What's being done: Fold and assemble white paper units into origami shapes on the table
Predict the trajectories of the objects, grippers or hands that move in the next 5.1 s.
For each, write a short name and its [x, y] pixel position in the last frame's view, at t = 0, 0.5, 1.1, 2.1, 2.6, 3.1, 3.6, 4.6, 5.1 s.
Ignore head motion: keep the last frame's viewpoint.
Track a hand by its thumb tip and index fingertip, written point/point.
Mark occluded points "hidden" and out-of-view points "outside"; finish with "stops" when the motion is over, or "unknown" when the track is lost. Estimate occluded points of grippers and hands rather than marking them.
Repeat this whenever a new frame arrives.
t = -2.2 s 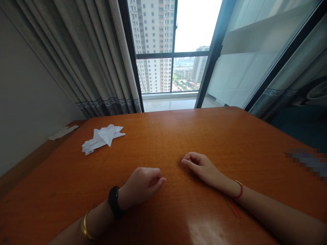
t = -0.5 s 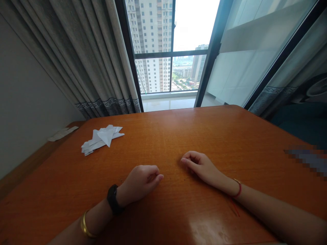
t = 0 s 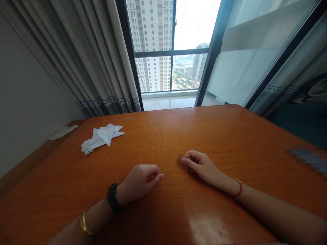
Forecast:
left hand: [161, 175]/[155, 182] [161, 175]/[155, 182] [161, 176]/[155, 182] [161, 176]/[155, 182] [161, 175]/[155, 181] [161, 176]/[155, 182] [161, 176]/[155, 182] [161, 175]/[157, 179] [118, 125]/[101, 119]

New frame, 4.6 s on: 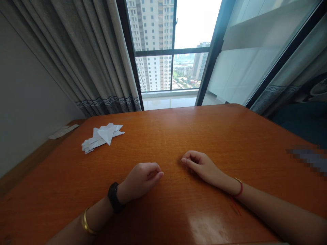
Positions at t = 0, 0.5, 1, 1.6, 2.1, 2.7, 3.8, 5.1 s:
stack of triangular folded papers: [107, 134] [107, 134] [124, 133] [175, 153] [159, 149] [157, 145] [156, 144] [179, 162]
left hand: [161, 174]/[158, 179] [118, 124]/[101, 118] [127, 131]/[122, 127] [176, 152]/[173, 135] [158, 157]/[154, 138] [151, 149]/[153, 147] [159, 150]/[153, 146] [173, 168]/[171, 176]
right hand: [182, 160]/[184, 165] [180, 162]/[182, 167] [179, 163]/[181, 168] [177, 173]/[173, 164] [178, 157]/[175, 154] [183, 156]/[179, 151] [185, 153]/[185, 150] [171, 136]/[175, 132]

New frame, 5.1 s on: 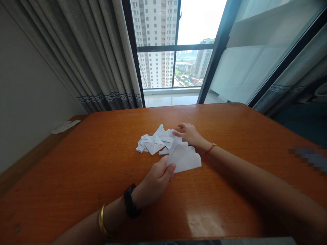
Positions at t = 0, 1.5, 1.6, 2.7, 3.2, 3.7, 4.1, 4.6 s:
stack of triangular folded papers: [183, 158] [166, 144] [165, 143] [159, 145] [168, 159] [174, 154] [176, 159] [177, 160]
left hand: [177, 164]/[174, 172] [165, 148]/[168, 153] [167, 149]/[168, 152] [165, 154]/[166, 155] [172, 154]/[179, 175] [178, 165]/[175, 173] [168, 164]/[168, 161] [164, 164]/[170, 162]
right hand: [174, 133]/[177, 129] [185, 142]/[183, 141] [186, 140]/[184, 140] [189, 152]/[184, 147] [182, 163]/[168, 158] [180, 160]/[175, 143] [179, 161]/[180, 162] [178, 161]/[176, 152]

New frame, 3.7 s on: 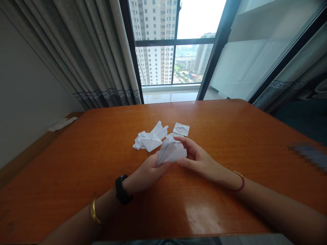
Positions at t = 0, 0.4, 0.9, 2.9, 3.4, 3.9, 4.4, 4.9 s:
stack of triangular folded papers: [171, 152] [173, 156] [174, 158] [201, 107] stops
stack of square folded papers: [181, 129] [181, 129] [181, 129] [181, 128] [184, 134] [164, 161] [160, 157] [161, 154]
left hand: [175, 163]/[172, 170] [165, 161]/[165, 158] [162, 162]/[167, 160] [172, 162]/[170, 155] [171, 160]/[169, 155] [164, 147]/[166, 146] [160, 151]/[161, 145] [155, 141]/[160, 139]
right hand: [177, 158]/[173, 140] [176, 158]/[177, 159] [175, 159]/[173, 149] [182, 131]/[188, 128] [185, 138]/[192, 131] [170, 151]/[168, 141] [175, 145]/[179, 137] [174, 134]/[175, 133]

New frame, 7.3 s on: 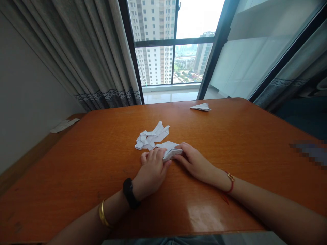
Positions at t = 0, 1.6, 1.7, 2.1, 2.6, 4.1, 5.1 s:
stack of square folded papers: [172, 154] hidden [205, 116] stops
stack of long boat-shaped papers: [168, 145] [168, 145] [168, 145] [171, 147] [173, 136] [137, 131] [138, 131]
left hand: [168, 160]/[167, 152] [173, 157]/[175, 163] [173, 157]/[174, 163] [172, 158]/[170, 165] [183, 180]/[179, 190] [135, 130]/[133, 137] [136, 132]/[134, 137]

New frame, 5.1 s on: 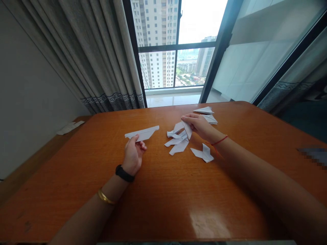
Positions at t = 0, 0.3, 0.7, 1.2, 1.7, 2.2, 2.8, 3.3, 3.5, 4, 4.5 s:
stack of long boat-shaped papers: [143, 133] [143, 134] [145, 134] [150, 137] [156, 142] [150, 140] [149, 139] [167, 153] [168, 146] [171, 152] [172, 149]
small V-shaped folded paper: [187, 129] [179, 126] [175, 123] stops
left hand: [140, 135]/[138, 139] [141, 135]/[138, 140] [142, 136]/[140, 139] [148, 137]/[147, 138] [157, 142]/[159, 141] [151, 144]/[150, 143] [150, 142]/[151, 142] [177, 161]/[178, 157] [170, 153]/[164, 143] [167, 153]/[169, 156] [165, 152]/[168, 153]
right hand: [182, 118]/[184, 121] [186, 118]/[187, 117] [179, 146]/[175, 143] [182, 139]/[175, 138] [184, 136]/[174, 129] [180, 146]/[178, 138] [184, 149]/[185, 145] [173, 152]/[171, 148] [177, 149]/[177, 147] [176, 153]/[175, 150] [178, 146]/[180, 147]

